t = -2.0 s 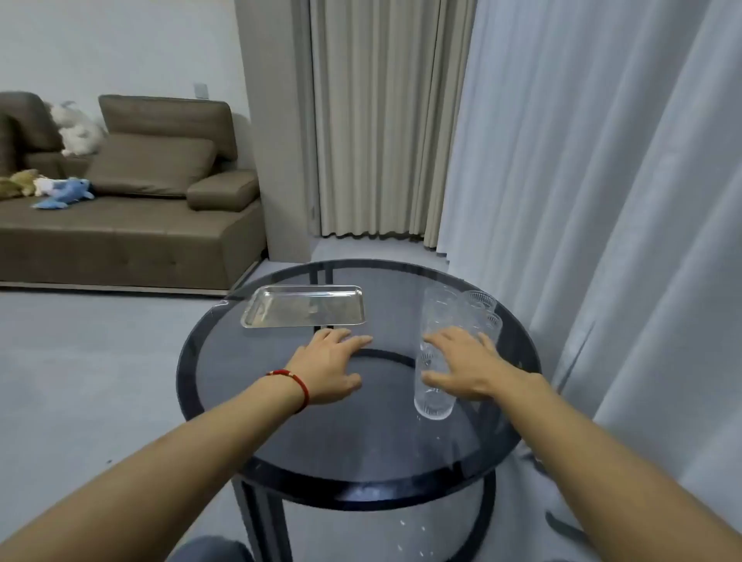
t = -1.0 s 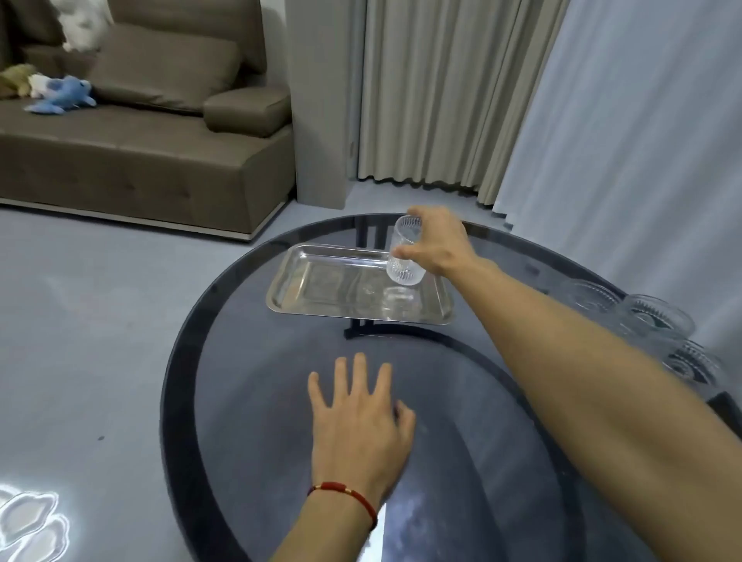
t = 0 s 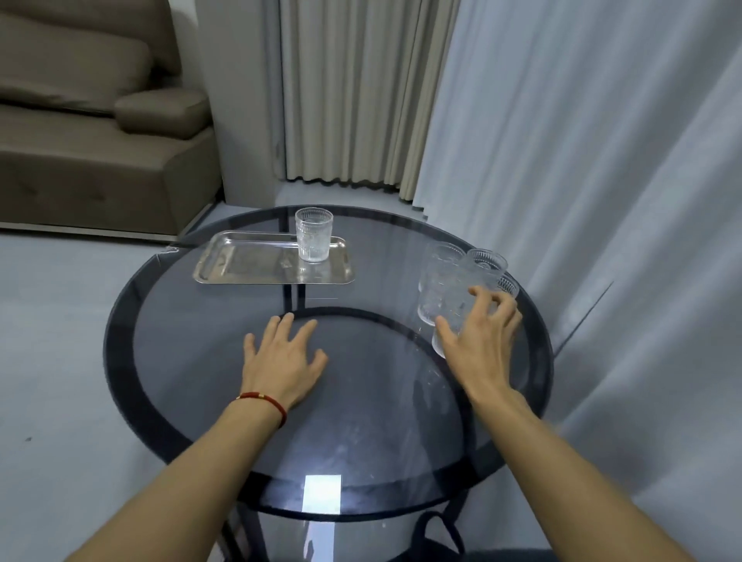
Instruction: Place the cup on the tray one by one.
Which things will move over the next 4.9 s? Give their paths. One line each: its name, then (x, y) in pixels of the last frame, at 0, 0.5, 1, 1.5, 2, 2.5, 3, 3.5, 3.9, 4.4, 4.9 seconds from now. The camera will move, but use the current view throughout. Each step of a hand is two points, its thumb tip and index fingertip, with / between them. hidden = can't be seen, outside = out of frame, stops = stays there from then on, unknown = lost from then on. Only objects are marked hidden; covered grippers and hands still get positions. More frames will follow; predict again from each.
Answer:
ribbed clear glass cup: (457, 326) (396, 322) (277, 236) (268, 231) stops
ribbed clear glass cup: (499, 297) (499, 297) (499, 297) (499, 297) (499, 297) (485, 299) (488, 322) (339, 309) (215, 225) (226, 230) (231, 229)
left hand: (318, 347)/(309, 317) (293, 334)/(277, 313) (277, 323)/(264, 317) (273, 321)/(263, 315) (276, 325)/(267, 324) (353, 359)/(348, 336) (328, 354)/(317, 331) (259, 332)/(246, 319) (248, 325)/(241, 317) (247, 328)/(240, 321) (247, 329)/(240, 324)
right hand: (438, 321)/(472, 295) (379, 318)/(411, 272) (262, 235)/(280, 205) (251, 220)/(272, 203) (304, 247)/(304, 232) (464, 306)/(509, 280) (472, 309)/(523, 283) (328, 302)/(351, 270) (197, 218)/(230, 195) (210, 220)/(237, 215) (265, 241)/(261, 230)

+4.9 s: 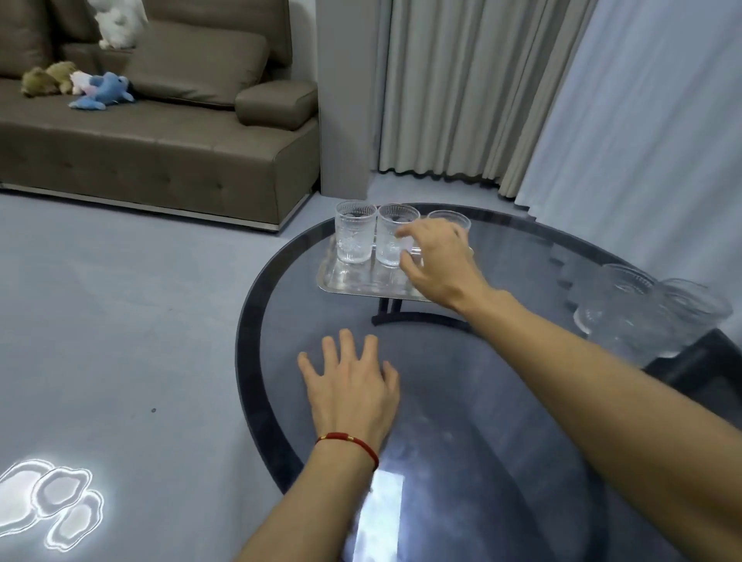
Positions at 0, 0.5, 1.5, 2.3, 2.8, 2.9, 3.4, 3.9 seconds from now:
ribbed clear glass cup: hidden (639, 348) (487, 259) (453, 268) stops
ribbed clear glass cup: (611, 299) (611, 299) (611, 299) (611, 299) (611, 299) (598, 309) (485, 307) (400, 259)
left hand: (382, 359)/(370, 347) (534, 404)/(523, 359) (463, 380)/(449, 352) (463, 381)/(449, 351) (461, 379)/(449, 352) (462, 380)/(450, 352) (466, 378)/(442, 354) (458, 378)/(433, 360)
right hand: (404, 252)/(398, 238) (626, 348)/(677, 328) (471, 255)/(512, 238) (560, 303)/(566, 274) (597, 296)/(588, 261) (582, 302)/(583, 262) (476, 319)/(472, 256) (382, 258)/(397, 217)

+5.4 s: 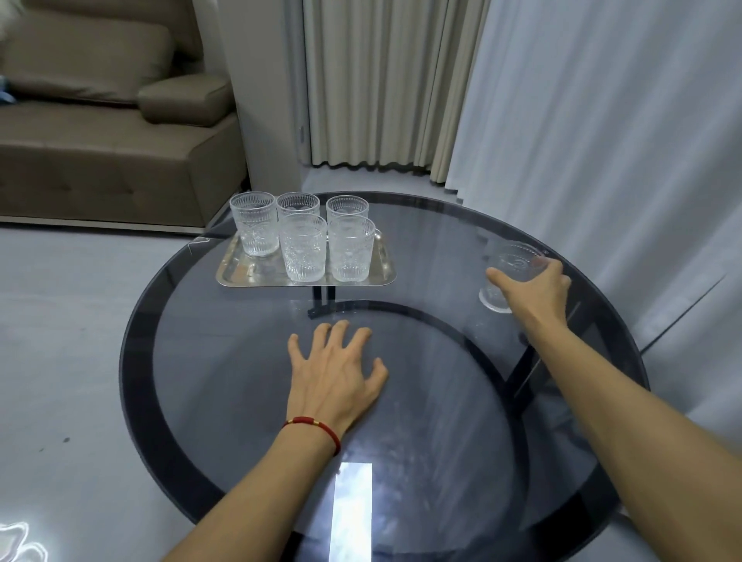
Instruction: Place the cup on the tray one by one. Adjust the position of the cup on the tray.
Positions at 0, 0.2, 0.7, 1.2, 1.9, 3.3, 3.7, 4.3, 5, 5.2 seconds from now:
ribbed clear glass cup: (350, 249) (350, 249) (350, 249) (350, 249) (350, 249) (466, 333) (461, 331) stops
ribbed clear glass cup: (304, 248) (304, 248) (304, 248) (304, 248) (304, 248) (304, 248) (304, 248) (382, 321) (396, 325) (397, 326)
ribbed clear glass cup: (511, 278) (438, 284) (235, 236) (242, 245) (314, 339) stops
left hand: (378, 356)/(366, 333) (379, 357)/(368, 334) (376, 360)/(367, 328) (373, 360)/(365, 327) (321, 306)/(300, 277) (382, 402)/(371, 384) (376, 394)/(370, 371) (407, 317)/(392, 323) (408, 326)/(398, 326) (405, 325)/(397, 325)
right hand: (489, 269)/(534, 262) (418, 280)/(454, 260) (229, 248)/(266, 201) (230, 255)/(273, 224) (378, 297)/(376, 281) (449, 344)/(470, 296) (446, 345)/(476, 283) (483, 335)/(502, 290) (448, 341)/(483, 283) (448, 340)/(480, 285)

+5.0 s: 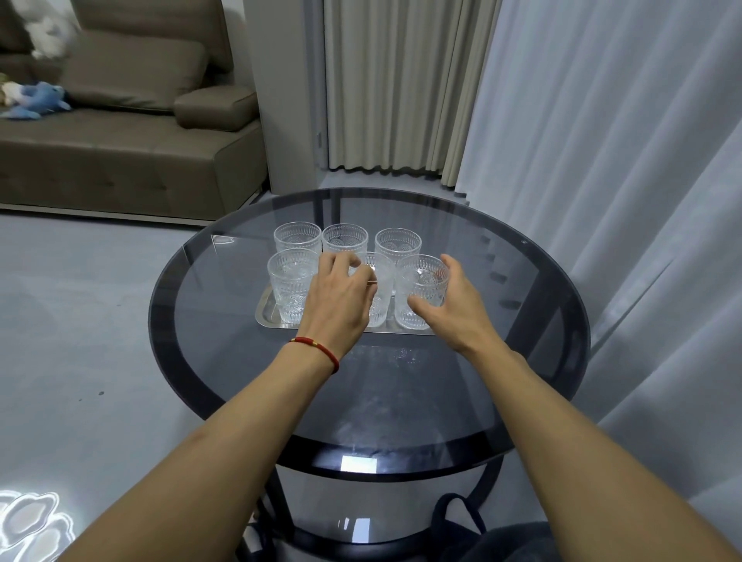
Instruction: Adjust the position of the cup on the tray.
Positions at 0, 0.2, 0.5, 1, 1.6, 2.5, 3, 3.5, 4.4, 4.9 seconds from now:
ribbed clear glass cup: (398, 253) (398, 253) (398, 253) (398, 253) (398, 253) (390, 250) (413, 246) (412, 249) (397, 247) (397, 247)
ribbed clear glass cup: (344, 246) (344, 246) (344, 246) (344, 246) (344, 246) (344, 246) (344, 246) (344, 246) (360, 249) (368, 251)
ribbed clear glass cup: (293, 285) (293, 285) (293, 285) (299, 285) (317, 288) (317, 283) stops
left hand: (372, 282)/(366, 284) (369, 281)/(365, 283) (371, 280)/(368, 282) (313, 285)/(292, 253) (333, 292)/(288, 256) (330, 281)/(303, 235) (331, 279)/(317, 237) (334, 278)/(321, 239) stops
right hand: (408, 299)/(443, 255) (408, 299)/(441, 256) (408, 301)/(440, 256) (414, 293)/(449, 250) (423, 279)/(446, 254) (412, 235)/(407, 240) (442, 236)/(433, 230) (444, 239)/(431, 239) (410, 228)/(375, 247) (420, 236)/(384, 250)

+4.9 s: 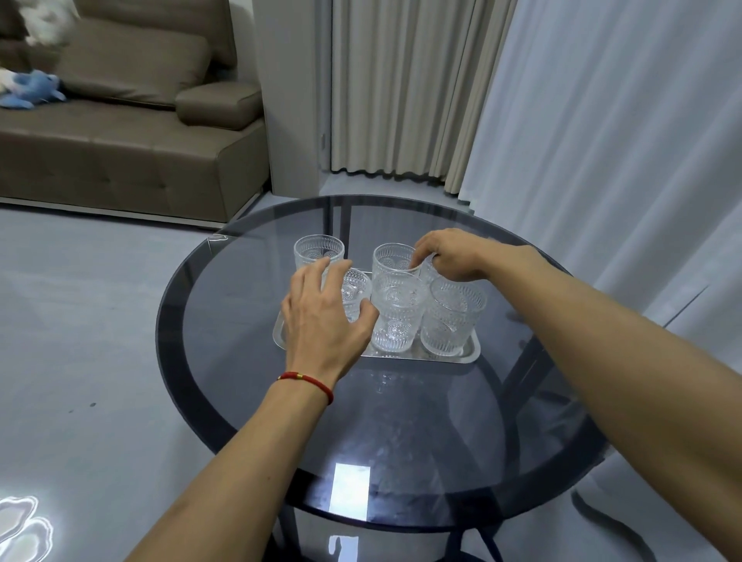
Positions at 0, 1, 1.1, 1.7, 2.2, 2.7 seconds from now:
ribbed clear glass cup: (319, 256) (344, 262) stops
left hand: (365, 299)/(349, 263) (292, 275)/(277, 260) (290, 277)/(277, 261) (304, 282)/(292, 265) (323, 287)/(318, 267) (322, 287)/(319, 268)
right hand: (449, 254)/(409, 268) (320, 259)/(310, 242) (321, 244)/(317, 243) (330, 233)/(322, 243) (343, 260)/(345, 239) (360, 267)/(370, 238)

